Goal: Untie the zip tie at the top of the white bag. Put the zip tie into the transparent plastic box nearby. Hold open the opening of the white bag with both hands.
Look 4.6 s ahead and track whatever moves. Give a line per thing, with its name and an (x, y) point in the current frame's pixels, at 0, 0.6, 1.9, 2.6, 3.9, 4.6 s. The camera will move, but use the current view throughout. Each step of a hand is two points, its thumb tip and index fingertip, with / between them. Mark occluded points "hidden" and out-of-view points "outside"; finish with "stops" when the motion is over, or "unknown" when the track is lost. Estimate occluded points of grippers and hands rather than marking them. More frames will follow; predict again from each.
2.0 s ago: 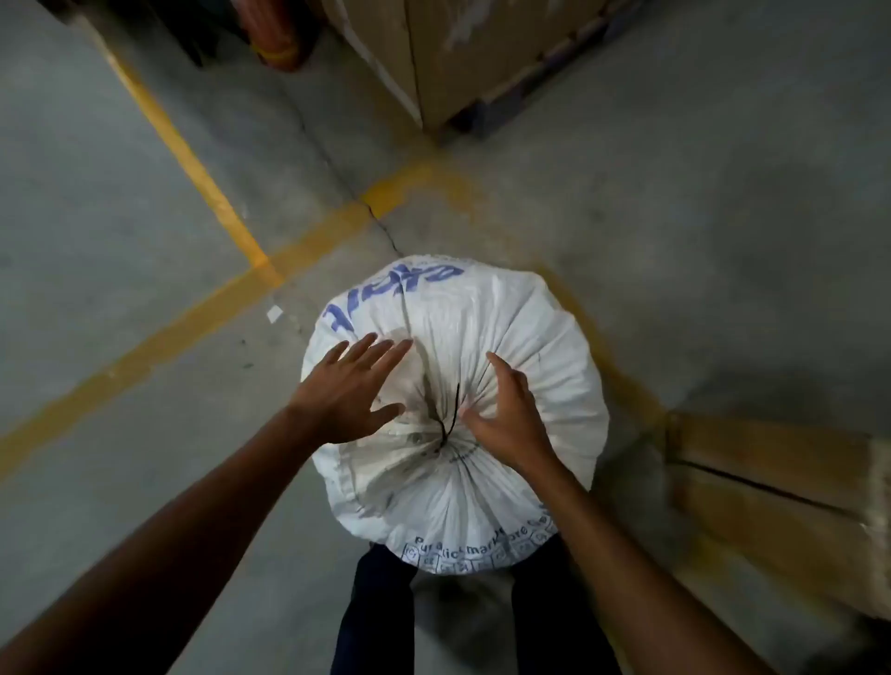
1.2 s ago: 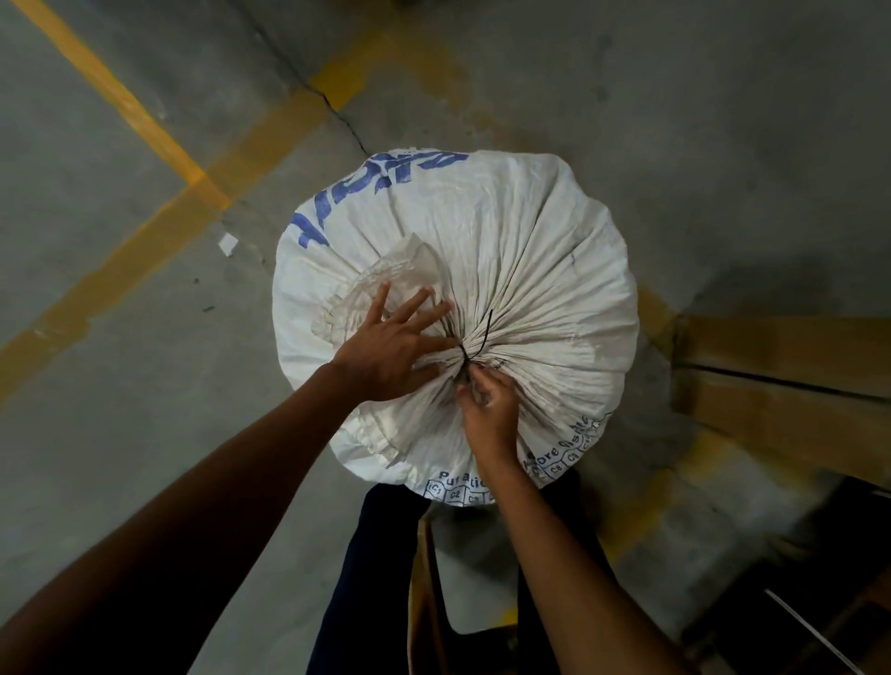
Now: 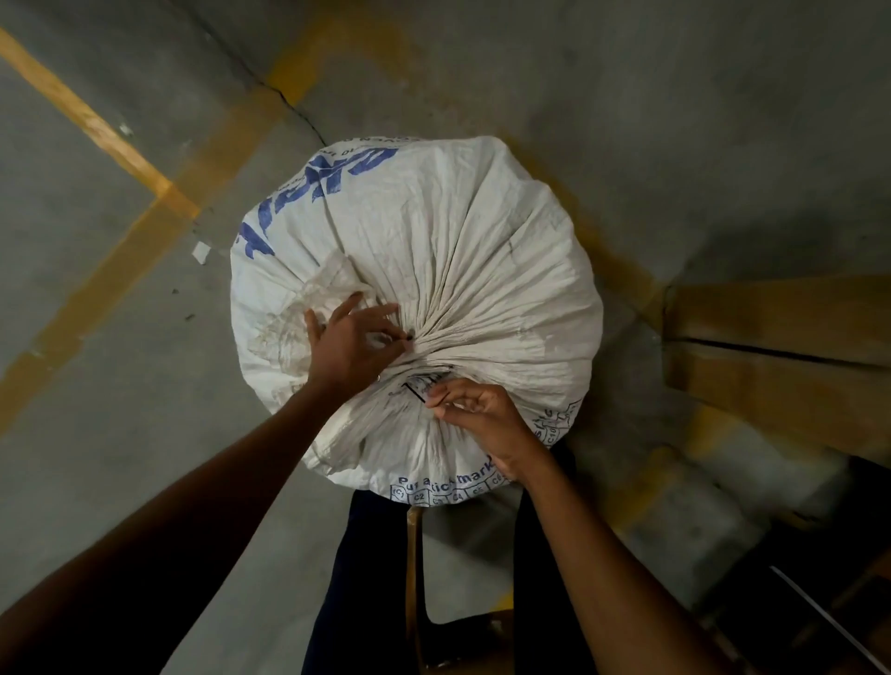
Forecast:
black zip tie: (415, 387) (398, 297) outside outside hidden hidden
left hand: (408, 338)/(404, 337) (397, 262)/(393, 259) outside outside (413, 304)/(387, 234) (250, 370)/(184, 329)
right hand: (436, 413)/(431, 403) (399, 328)/(399, 323) outside outside (498, 287)/(484, 195) (273, 327)/(253, 293)

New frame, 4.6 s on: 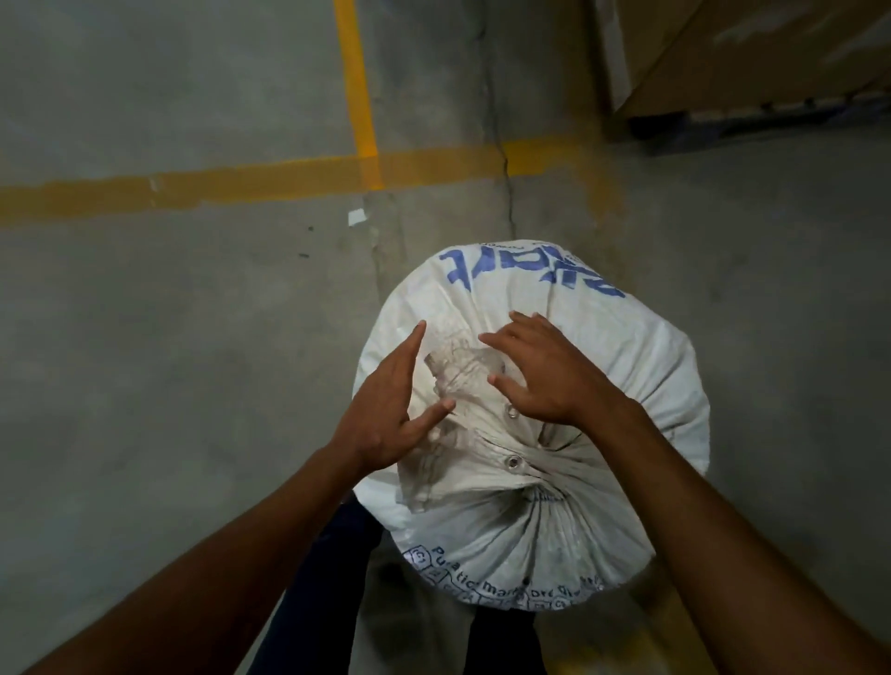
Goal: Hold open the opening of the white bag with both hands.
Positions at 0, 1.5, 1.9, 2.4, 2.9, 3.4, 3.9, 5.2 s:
white woven sack with blue lettering: (532, 425) (537, 442) (548, 454) (558, 461) (540, 460) (549, 439) (550, 441) (560, 430)
left hand: (453, 397)/(419, 323) (490, 447)/(482, 417) (546, 504)/(543, 481) (562, 532)/(535, 513) (550, 564)/(494, 521) (520, 573)/(474, 527) (511, 595)/(470, 543) (594, 401)/(586, 360)
right hand: (491, 376)/(484, 334) (549, 528)/(552, 484) (586, 572)/(598, 527) (629, 602)/(647, 574) (608, 621)/(628, 599) (614, 611)/(623, 534) (619, 617)/(618, 575) (766, 428)/(709, 431)

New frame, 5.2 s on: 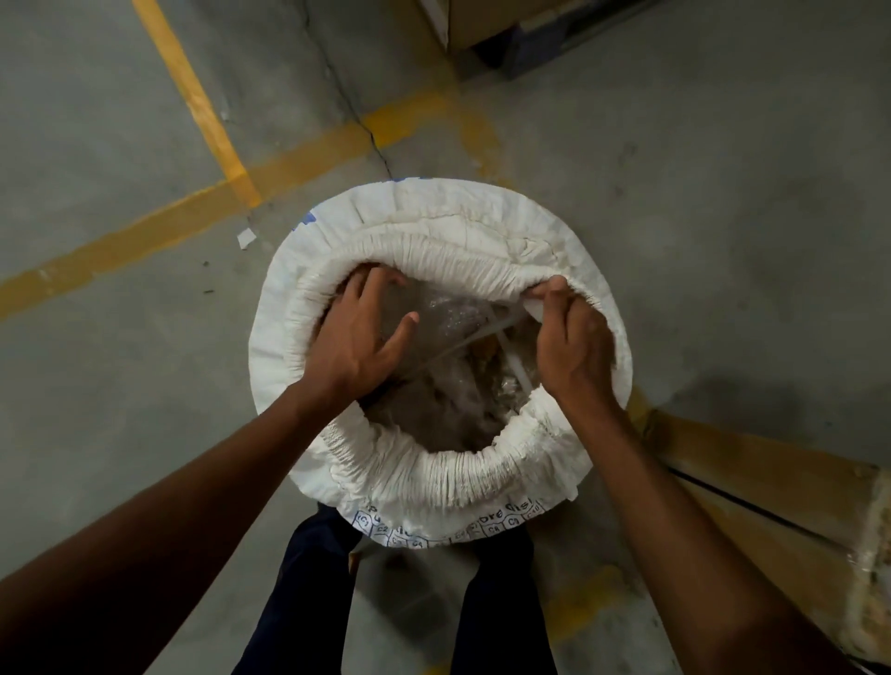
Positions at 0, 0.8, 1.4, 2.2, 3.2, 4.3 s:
left hand: (412, 315)/(399, 281) (396, 339)/(385, 272) (404, 247)/(384, 275) (372, 290)/(318, 285) (354, 366)/(296, 321) (349, 454)/(333, 450)
right hand: (560, 278)/(530, 304) (489, 302)/(535, 262) (494, 238)/(508, 273) (484, 273)/(519, 256) (521, 345)/(542, 327) (504, 449)/(518, 457)

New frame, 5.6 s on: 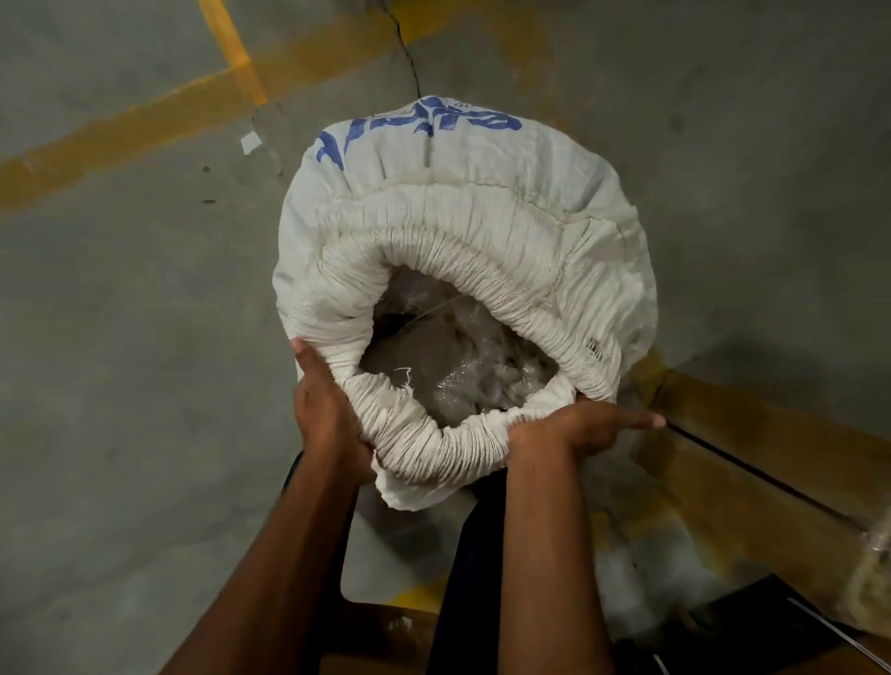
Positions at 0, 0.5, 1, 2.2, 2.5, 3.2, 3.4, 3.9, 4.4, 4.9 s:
white woven sack with blue lettering: (462, 295) (459, 297) (462, 293) (459, 280) (458, 279) (473, 267) (472, 269) (459, 299) (445, 326) (444, 347)
left hand: (296, 339)/(344, 353) (355, 355)/(355, 359) (391, 308)/(312, 256) (416, 172)/(385, 160) (442, 220)/(458, 254) (418, 140)/(421, 61) (424, 157)/(415, 60) (406, 403)/(349, 413) (385, 483)/(386, 434) (353, 515)/(358, 490)

